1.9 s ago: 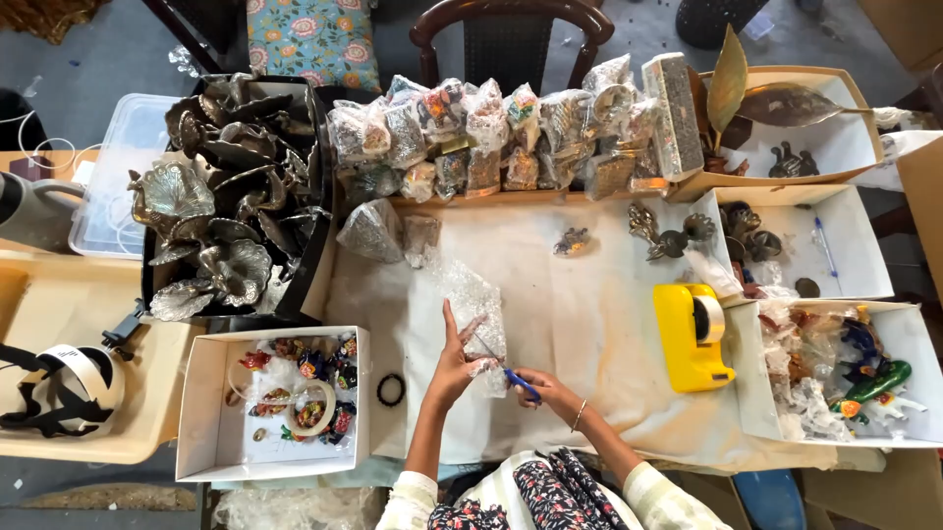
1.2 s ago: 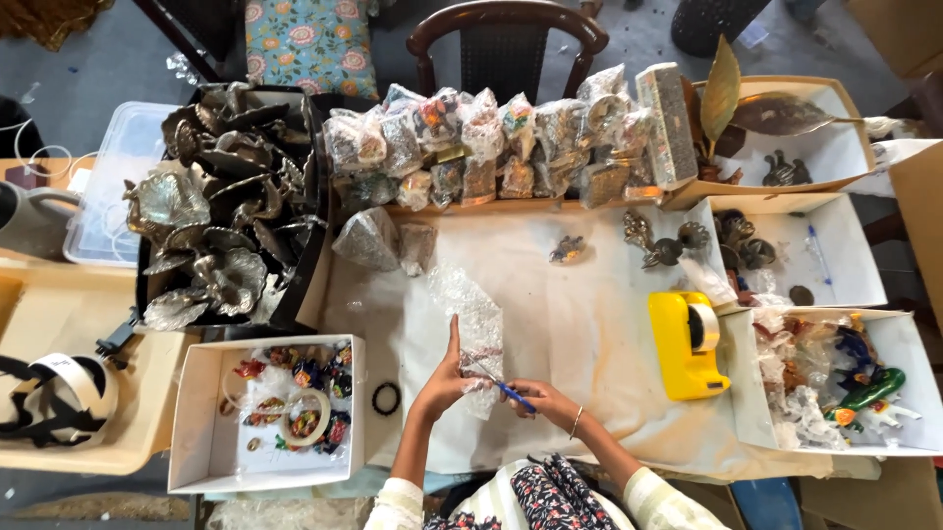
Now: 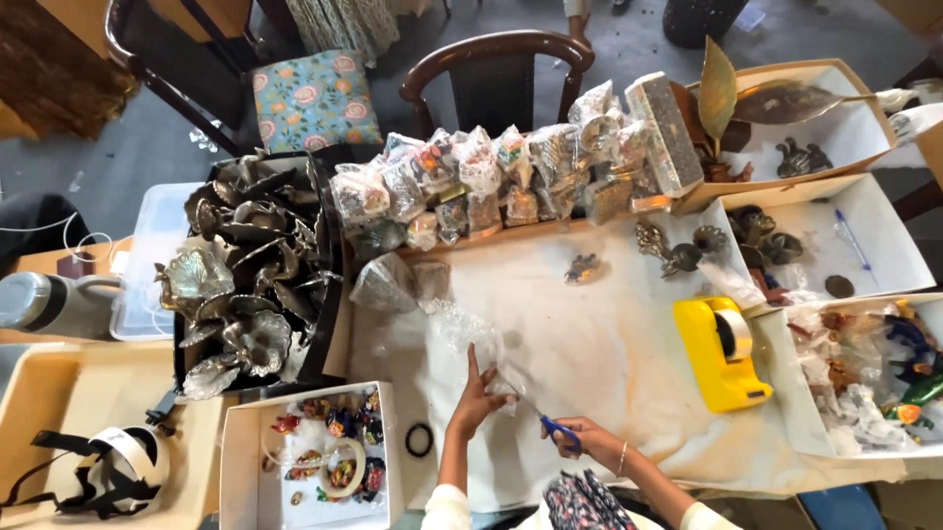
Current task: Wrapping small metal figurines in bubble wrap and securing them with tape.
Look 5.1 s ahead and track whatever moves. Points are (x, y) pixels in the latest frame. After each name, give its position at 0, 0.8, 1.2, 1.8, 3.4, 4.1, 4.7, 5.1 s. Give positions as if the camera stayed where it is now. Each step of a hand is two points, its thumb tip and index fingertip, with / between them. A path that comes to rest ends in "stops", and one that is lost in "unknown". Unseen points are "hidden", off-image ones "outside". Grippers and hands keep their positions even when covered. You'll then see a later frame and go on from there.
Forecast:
blue-handled scissors: (550, 424) (620, 333) (600, 351) stops
sheet of bubble wrap: (480, 353) (473, 352) (474, 349) (484, 349) (461, 371) (517, 352) (492, 370) (495, 331)
left hand: (511, 400)/(467, 345) (520, 391)/(464, 347) (521, 387)/(466, 346) (504, 380)/(481, 354) (486, 390)/(471, 374) (517, 365)/(529, 361) (479, 347)/(502, 346) (465, 353)/(441, 316)
right hand: (553, 434)/(544, 441) (628, 344)/(630, 343) (519, 391)/(517, 381) (658, 367)/(655, 353) (744, 447)/(735, 429) (667, 385)/(657, 339) (514, 358)/(510, 330) (535, 339)/(548, 302)

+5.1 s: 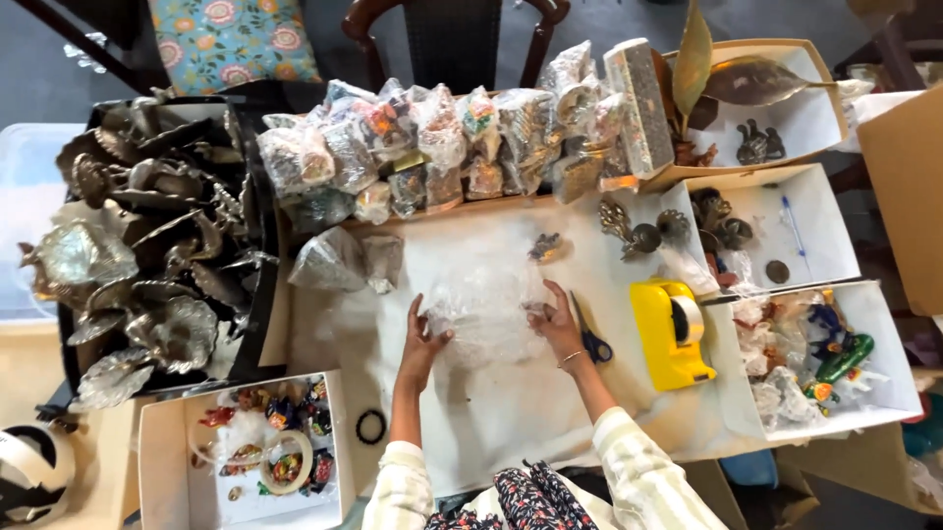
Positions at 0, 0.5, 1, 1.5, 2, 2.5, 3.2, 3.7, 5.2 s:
sheet of bubble wrap: (486, 312) (484, 314) (499, 315) (494, 315) (477, 319) (475, 316) (470, 321) (473, 312) (462, 313)
left hand: (455, 337)/(428, 296) (463, 331)/(453, 303) (507, 339)/(485, 290) (506, 337)/(485, 292) (504, 328)/(478, 289) (497, 316)/(470, 283) (504, 342)/(492, 322) (499, 343)/(486, 322) (516, 334)/(500, 301)
right hand: (527, 321)/(541, 283) (517, 330)/(522, 300) (544, 333)/(560, 298) (530, 334)/(533, 304) (518, 390)/(517, 379) (525, 393)/(535, 374) (518, 386)/(518, 386) (564, 424)/(563, 422) (763, 386)/(750, 352)

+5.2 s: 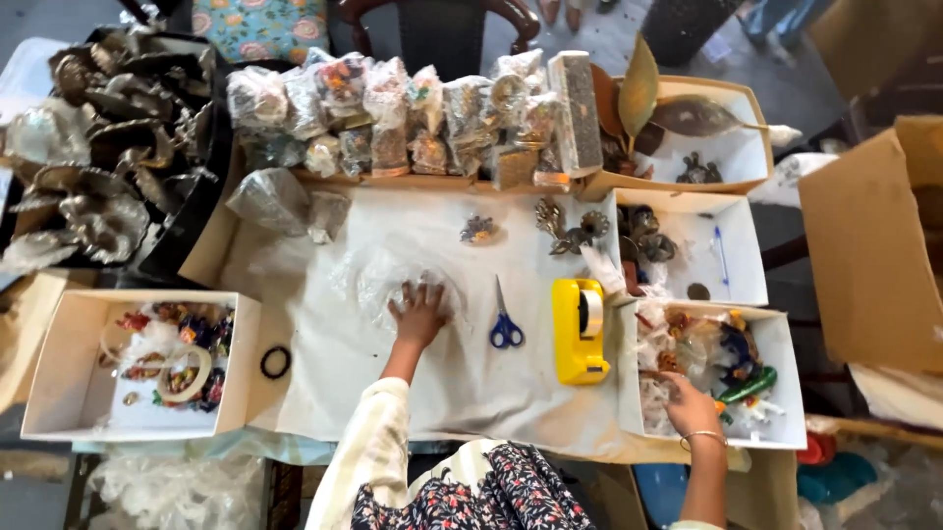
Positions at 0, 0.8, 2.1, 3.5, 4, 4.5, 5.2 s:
sheet of bubble wrap: (401, 287) (413, 269) (405, 283) hidden hidden hidden (384, 294)
silver metal swan figurine: hidden hidden hidden (606, 149) (587, 173) (617, 154) (660, 126)
left hand: (448, 318)/(439, 284) (429, 309)/(426, 297) (350, 452)/(354, 442) unknown
right hand: (667, 407)/(662, 374) (463, 331)/(450, 296) (465, 341)/(453, 303) (660, 187)/(656, 179) (591, 176)/(595, 179) (604, 158)/(622, 160) (671, 133)/(698, 145)

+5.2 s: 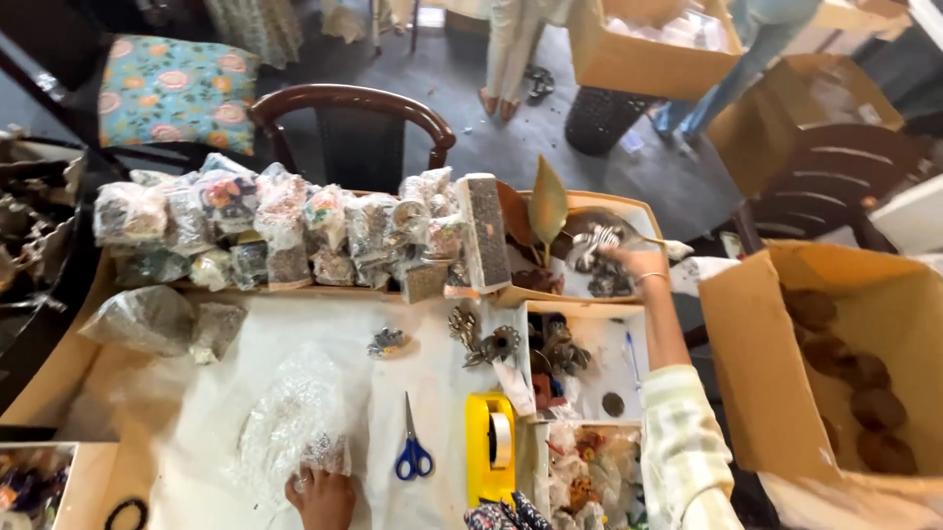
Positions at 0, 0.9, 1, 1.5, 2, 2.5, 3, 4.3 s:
sheet of bubble wrap: (299, 420) (325, 419) (334, 413) (320, 423) (300, 434) (310, 439) (326, 434) (333, 424)
silver metal swan figurine: (594, 247) (365, 422) (333, 427) (328, 412) (298, 427) (314, 433) stops
left hand: (343, 476)/(337, 452) (337, 480)/(352, 463) (343, 477)/(349, 463) (337, 504)/(347, 482) (303, 512)/(314, 491) (304, 517)/(317, 503) (280, 407)/(260, 388) (319, 517)/(322, 477)
right hand: (605, 252)/(631, 262) (372, 412)/(370, 415) (340, 412)/(336, 419) (320, 406)/(333, 413) (312, 440)/(318, 401) (320, 451)/(333, 424) (376, 409)/(400, 392) (332, 442)/(327, 409)

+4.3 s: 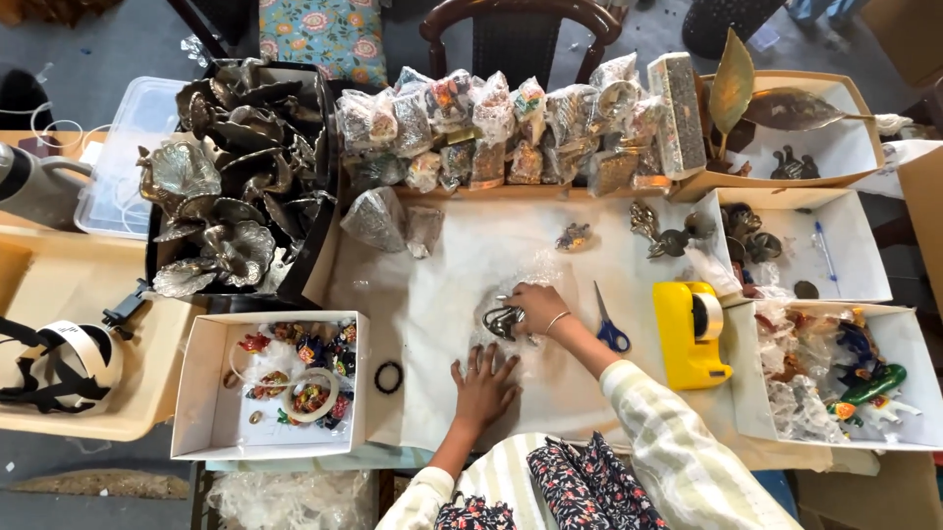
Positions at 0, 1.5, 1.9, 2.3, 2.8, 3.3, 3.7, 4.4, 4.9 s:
sheet of bubble wrap: (519, 312) (508, 324) (508, 326) (509, 324) (505, 319) (504, 317) (503, 326) (499, 325) (498, 319)
left hand: (517, 389)/(515, 357) (463, 320)/(452, 313) (464, 307)/(459, 311) (471, 320)/(462, 299) (505, 387)/(508, 375) (543, 385)/(530, 351) (538, 380)/(538, 377) (530, 365)/(518, 361) (513, 377)/(508, 381)
right hand: (517, 329)/(506, 303) (502, 387)/(495, 369) (495, 380)/(499, 377) (514, 390)/(505, 374) (564, 365)/(564, 363) (550, 365)/(550, 362) (556, 307)/(534, 301) (528, 318)/(523, 315) (519, 309)/(513, 301)

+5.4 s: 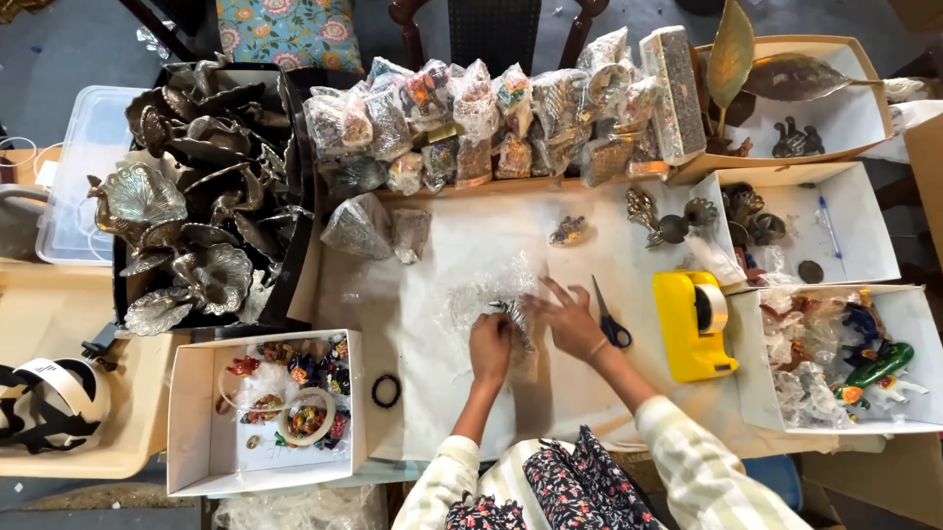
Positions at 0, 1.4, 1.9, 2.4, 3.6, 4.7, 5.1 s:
sheet of bubble wrap: (494, 302) (516, 299) (511, 300) (513, 296) (495, 293) (465, 302) (466, 305)
silver metal swan figurine: (510, 315) (515, 308) (509, 308) (510, 308) (498, 296) (469, 295) (467, 299)
strip of clear tape: hidden hidden hidden hidden (686, 351) (572, 341) (487, 281)
left hand: (509, 326)/(506, 319) (512, 325)/(513, 316) (522, 331)/(520, 324) (519, 331)/(515, 327) (514, 315)/(484, 295) (479, 298)/(465, 288) (472, 294)/(475, 291)
right hand: (555, 317)/(520, 308) (551, 344)/(523, 337) (547, 323)/(533, 309) (533, 315)/(538, 304) (695, 359)/(690, 360) (576, 366)/(572, 336) (494, 306)/(488, 275)

